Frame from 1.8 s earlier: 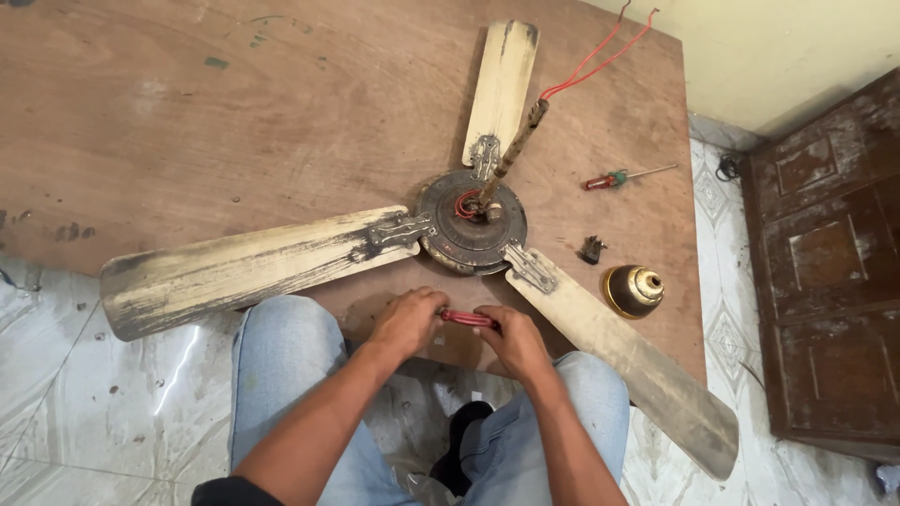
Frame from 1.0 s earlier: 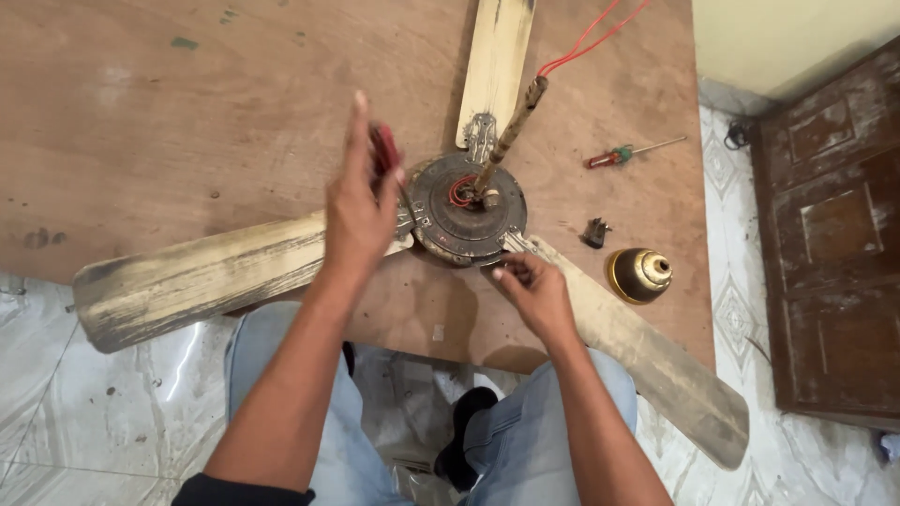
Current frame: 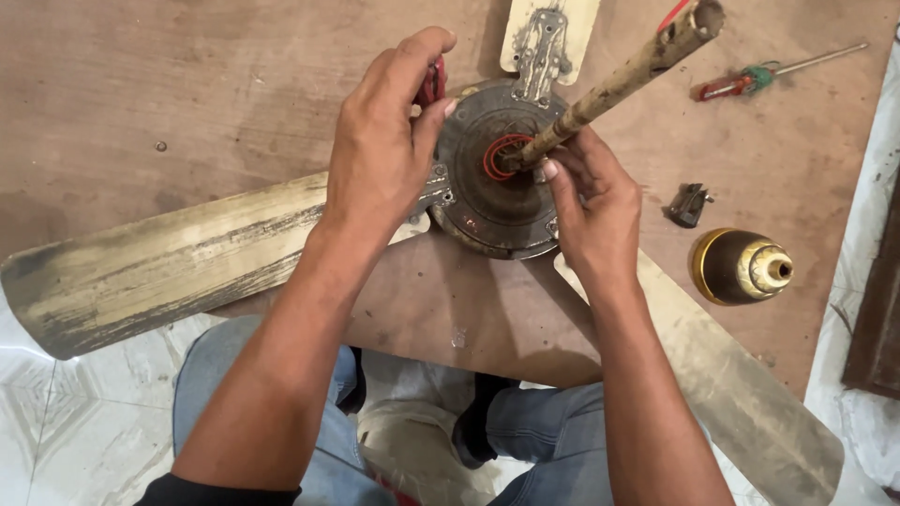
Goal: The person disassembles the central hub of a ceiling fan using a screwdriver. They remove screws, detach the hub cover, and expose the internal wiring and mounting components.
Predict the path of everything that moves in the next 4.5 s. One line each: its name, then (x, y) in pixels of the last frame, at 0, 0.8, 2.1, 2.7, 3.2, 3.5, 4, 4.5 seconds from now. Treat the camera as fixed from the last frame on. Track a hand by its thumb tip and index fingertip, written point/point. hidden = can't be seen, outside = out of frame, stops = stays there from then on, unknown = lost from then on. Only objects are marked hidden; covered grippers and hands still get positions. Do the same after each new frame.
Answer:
red-handled screwdriver: (433, 87) (451, 102) (445, 126) (421, 149) (410, 160) (406, 164) (453, 157) (402, 105)
left hand: (455, 100)/(446, 31) (467, 121)/(464, 62) (459, 138)/(448, 109) (435, 159)/(426, 139) (421, 174)/(412, 146) (419, 174)/(415, 148) (453, 163)/(448, 134) (407, 93)/(397, 61)
right hand: (548, 165)/(569, 113) (544, 172)/(567, 113) (551, 168)/(565, 120) (550, 169)/(572, 115) (647, 133)/(656, 112) (703, 136)/(704, 117) (553, 177)/(579, 128) (588, 210)/(600, 194)

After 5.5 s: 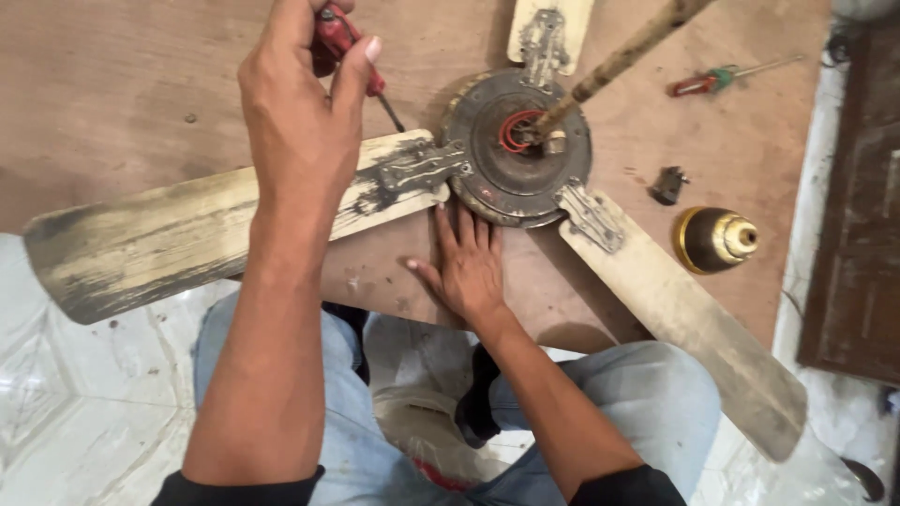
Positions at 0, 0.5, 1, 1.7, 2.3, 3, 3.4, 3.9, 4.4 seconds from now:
red-handled screwdriver: (357, 63) (361, 54) (405, 74) (411, 66) (418, 106) (446, 89) (443, 106) (446, 114) (436, 77)
left hand: (368, 46)/(348, 24) (371, 27)/(346, 13) (411, 60)/(403, 26) (410, 49)/(406, 22) (427, 87)/(420, 50) (450, 83)/(450, 47) (450, 97)/(447, 61) (453, 105)/(450, 71) (454, 94)/(442, 54)
right hand: (410, 262)/(446, 205) (407, 266)/(435, 212) (593, 235)/(626, 210) (613, 273)/(662, 283) (495, 278)/(536, 237) (573, 234)/(641, 185) (609, 183)/(652, 174) (615, 177)/(647, 173) (563, 206)/(592, 176)

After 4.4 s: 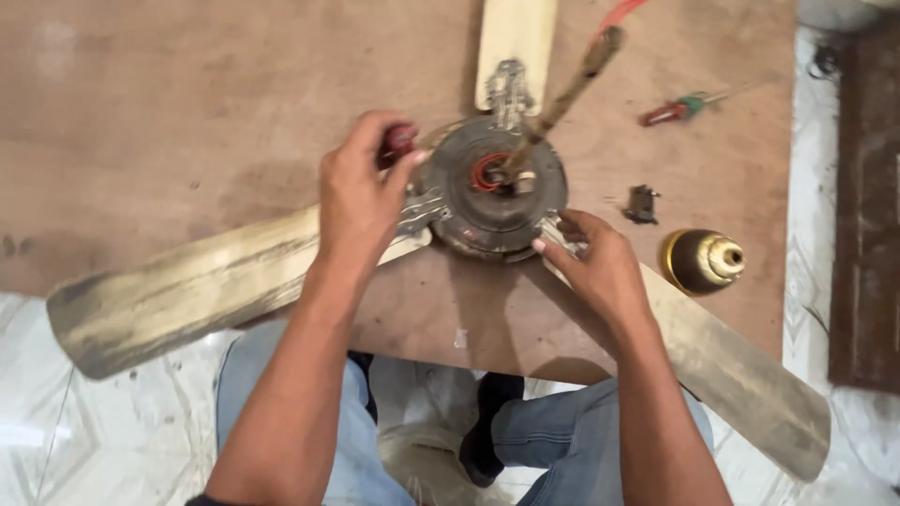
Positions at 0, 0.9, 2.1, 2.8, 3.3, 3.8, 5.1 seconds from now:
red-handled screwdriver: (401, 142) (437, 145) (443, 150) stops
left hand: (419, 155)/(403, 122) (447, 160)/(447, 114) (453, 168)/(454, 124) (449, 167)/(457, 128) (453, 167)/(455, 130) (452, 165)/(464, 125) (448, 165)/(462, 125)
right hand: (542, 245)/(570, 213) (499, 211)/(522, 170) (517, 181)/(527, 171) (495, 246)/(500, 218) stops

